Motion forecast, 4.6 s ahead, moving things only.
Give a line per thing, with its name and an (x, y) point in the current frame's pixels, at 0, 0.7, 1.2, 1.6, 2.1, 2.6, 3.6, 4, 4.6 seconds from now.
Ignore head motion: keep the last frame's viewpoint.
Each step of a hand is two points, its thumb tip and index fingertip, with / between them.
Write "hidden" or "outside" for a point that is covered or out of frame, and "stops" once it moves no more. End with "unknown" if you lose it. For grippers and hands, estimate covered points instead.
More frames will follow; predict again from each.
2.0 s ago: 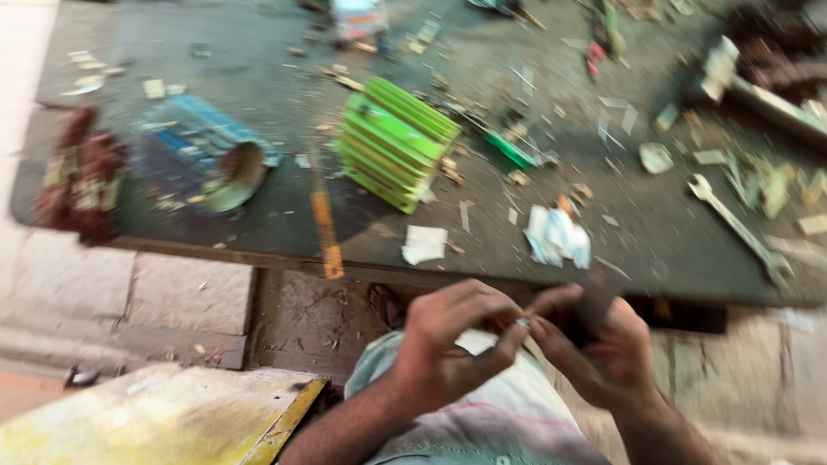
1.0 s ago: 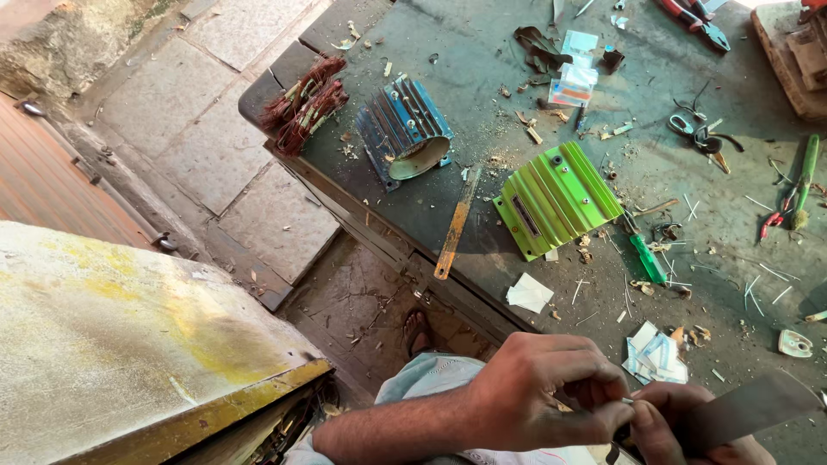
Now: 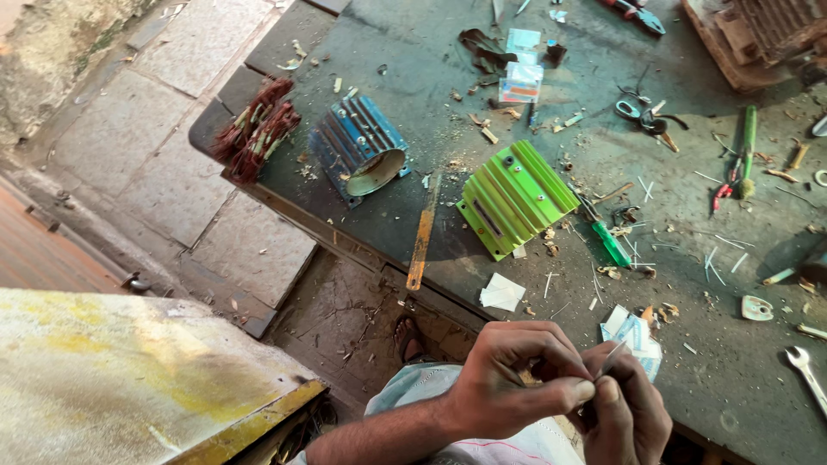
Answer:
flat steel blade: (605, 367) (666, 388) (638, 404) (655, 390) (581, 366) (573, 371) (630, 380) (647, 410) outside
white and blue insulation paper strip: (593, 385) (582, 363) (566, 368) (578, 357) (571, 332) (560, 349) (552, 371) (629, 400) (625, 387)
left hand: (582, 392)/(576, 389) (579, 358)/(583, 346) (585, 396)/(572, 355) (590, 386)/(590, 379) (569, 353)/(555, 355) (563, 368)/(567, 370) (562, 400)/(553, 401) (626, 424)/(623, 414) (623, 357)/(635, 360)
right hand: (610, 382)/(593, 382) (613, 379)/(614, 364) (586, 396)/(588, 394) (598, 386)/(591, 383) (577, 370)/(580, 317) (560, 386)/(568, 337) (642, 397)/(606, 349) (643, 428)/(653, 381) outside

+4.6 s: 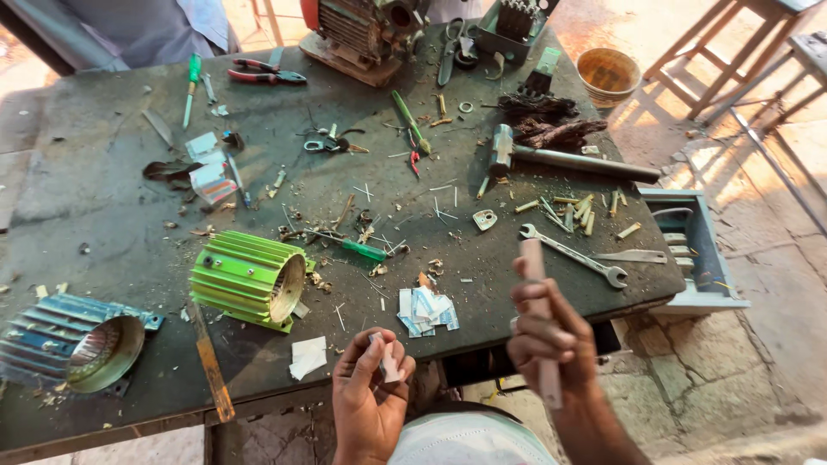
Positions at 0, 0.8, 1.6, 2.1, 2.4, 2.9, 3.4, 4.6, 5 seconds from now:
flat steel blade: (541, 323) (478, 334) (380, 348) (375, 358) (375, 359) (375, 362) (376, 370) (481, 334) (523, 335)
white and blue insulation paper strip: (389, 363) (390, 326) hidden hidden hidden hidden hidden (422, 360) (460, 366)
left hand: (373, 342)/(383, 337) (396, 336)/(399, 336) (359, 361)/(360, 348) (343, 366)/(351, 355) (343, 363)/(354, 355) (342, 358)/(351, 355) (347, 360)/(356, 356) (409, 372)/(407, 356) (456, 374)/(449, 359)
right hand: (557, 282)/(519, 262) (478, 325)/(460, 290) (382, 368)/(369, 329) (377, 377)/(362, 337) (377, 376)/(362, 335) (377, 382)/(361, 341) (383, 424)/(348, 328) (443, 361)/(433, 355) (474, 366)/(468, 362)

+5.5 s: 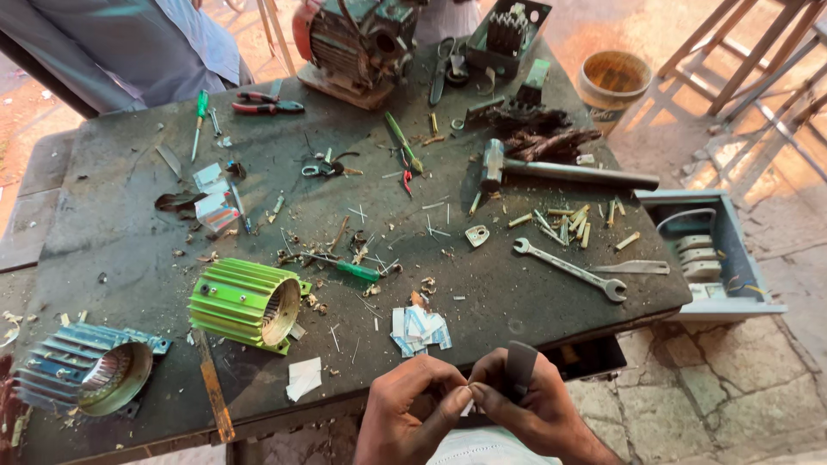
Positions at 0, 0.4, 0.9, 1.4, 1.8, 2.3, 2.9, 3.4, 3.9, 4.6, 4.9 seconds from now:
flat steel blade: (517, 371) (521, 374) (525, 347) (443, 324) (354, 318) (307, 320) (368, 338) (393, 352) (473, 298) (470, 280) (443, 297)
white and blue insulation paper strip: (468, 403) (469, 403) (445, 386) (381, 360) (339, 333) (300, 355) (289, 329) (343, 339) (424, 302) (452, 284) (444, 303)
left hand: (465, 393)/(459, 387) (461, 387)/(457, 392) (419, 373)/(434, 372) (373, 353)/(372, 352) (334, 335)/(322, 331) (299, 340)/(305, 336) (282, 324)/(287, 311) (332, 336)/(341, 317) (423, 322)/(425, 304) (460, 298)/(457, 314) (452, 317)/(447, 336)
right hand: (476, 392)/(480, 391) (477, 394)/(481, 392) (463, 378)/(470, 375) (452, 325)/(426, 324) (366, 319)/(353, 322) (314, 333)/(317, 333) (360, 351)/(356, 358) (357, 347)/(364, 344) (443, 311)/(446, 314) (481, 300)/(470, 257) (459, 329)/(446, 285)

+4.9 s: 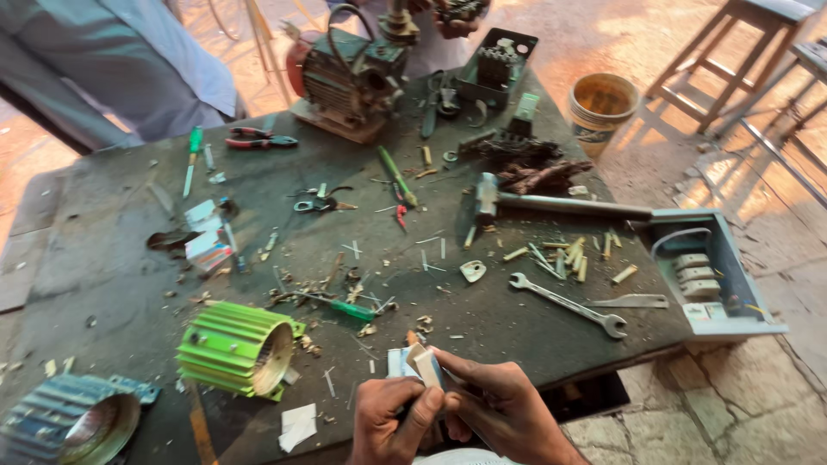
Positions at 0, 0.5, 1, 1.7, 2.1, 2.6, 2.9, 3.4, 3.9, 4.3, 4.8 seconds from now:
flat steel blade: (429, 362) (423, 368) (417, 373) (456, 343) (443, 356) (445, 355) (446, 348) (456, 386) (430, 374) (384, 393) (384, 405)
white and blue insulation paper strip: (429, 369) (381, 407) (387, 397) (428, 354) hidden hidden hidden hidden hidden hidden hidden
white insulation paper strip: hidden hidden hidden hidden (273, 414) (278, 420) (289, 405) (345, 388) (363, 367) hidden hidden
left hand: (437, 388)/(433, 406) (380, 436)/(386, 437) (386, 428)/(384, 442) (257, 415)/(257, 424) (282, 428)/(260, 410) (292, 423)/(276, 419) (280, 418)/(274, 418) (360, 390)/(349, 359) (361, 378)/(371, 367) (365, 408)/(366, 396) (354, 415)/(364, 404)
right hand: (446, 398)/(432, 348) (411, 412)/(378, 406) (405, 408)/(403, 353) (436, 360)/(443, 319) (420, 359)/(423, 326) (424, 361)/(426, 329) (437, 364)/(440, 331) (451, 379)/(444, 348) (437, 389)/(425, 349) (395, 417)/(379, 367) (396, 433)/(378, 382)

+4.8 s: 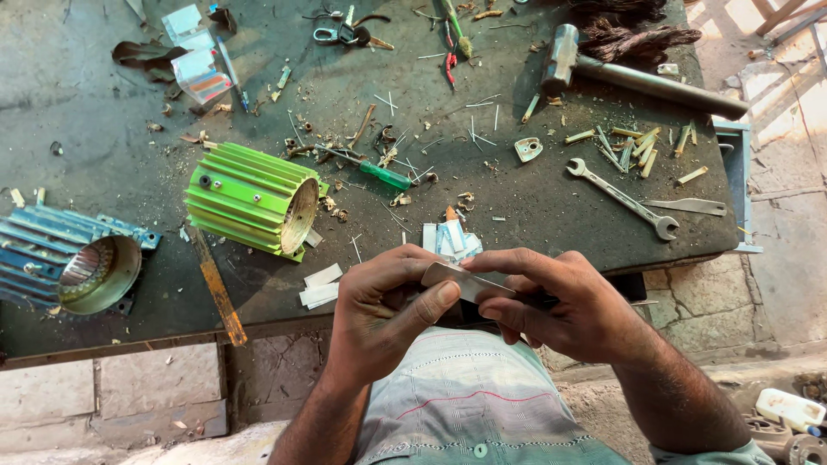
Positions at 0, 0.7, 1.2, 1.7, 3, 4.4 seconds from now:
flat steel blade: (476, 285) (480, 291) (491, 310) (526, 242) (537, 301) (484, 314)
white insulation paper strip: hidden hidden hidden (451, 294) (473, 320) (476, 343)
left hand: (448, 293)/(453, 283) (449, 289)/(454, 283) (452, 294)/(460, 282) (452, 293)/(457, 275) (462, 312)/(462, 309) (467, 335)/(466, 327)
right hand: (489, 314)/(469, 262) (501, 321)/(459, 253) (490, 359)/(455, 263) (512, 278)/(492, 228) (484, 309)/(488, 306) (494, 323)/(478, 323)

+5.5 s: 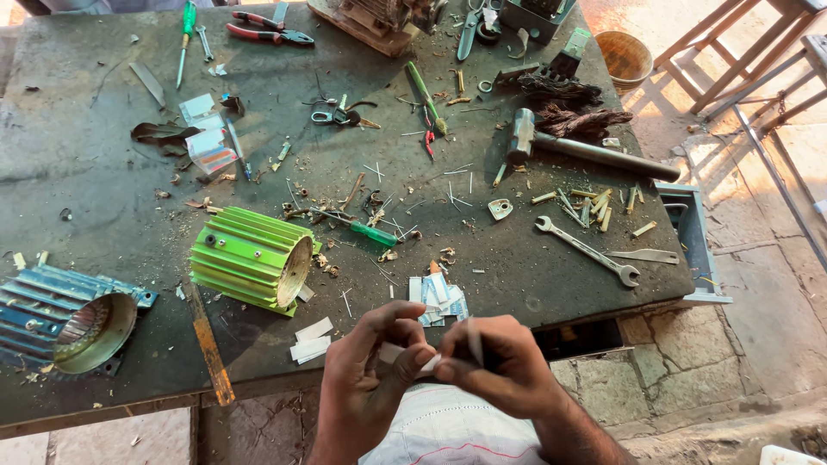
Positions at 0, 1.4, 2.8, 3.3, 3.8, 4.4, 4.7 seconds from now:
flat steel blade: (474, 344) hidden (484, 346) (463, 308) (457, 334) (459, 337) (461, 342)
white insulation paper strip: (430, 363) (424, 355) (417, 300) (427, 320) hidden hidden hidden
left hand: (432, 351)/(421, 307) (438, 386)/(437, 381) (418, 314)/(425, 313) (437, 334)/(432, 320) (433, 343)/(433, 334) stops
right hand: (440, 371)/(451, 364) (451, 374)/(416, 338) (478, 330)/(464, 282) (467, 338)/(451, 286) (457, 361)/(444, 311) (458, 364)/(445, 311) (455, 368)/(440, 314)

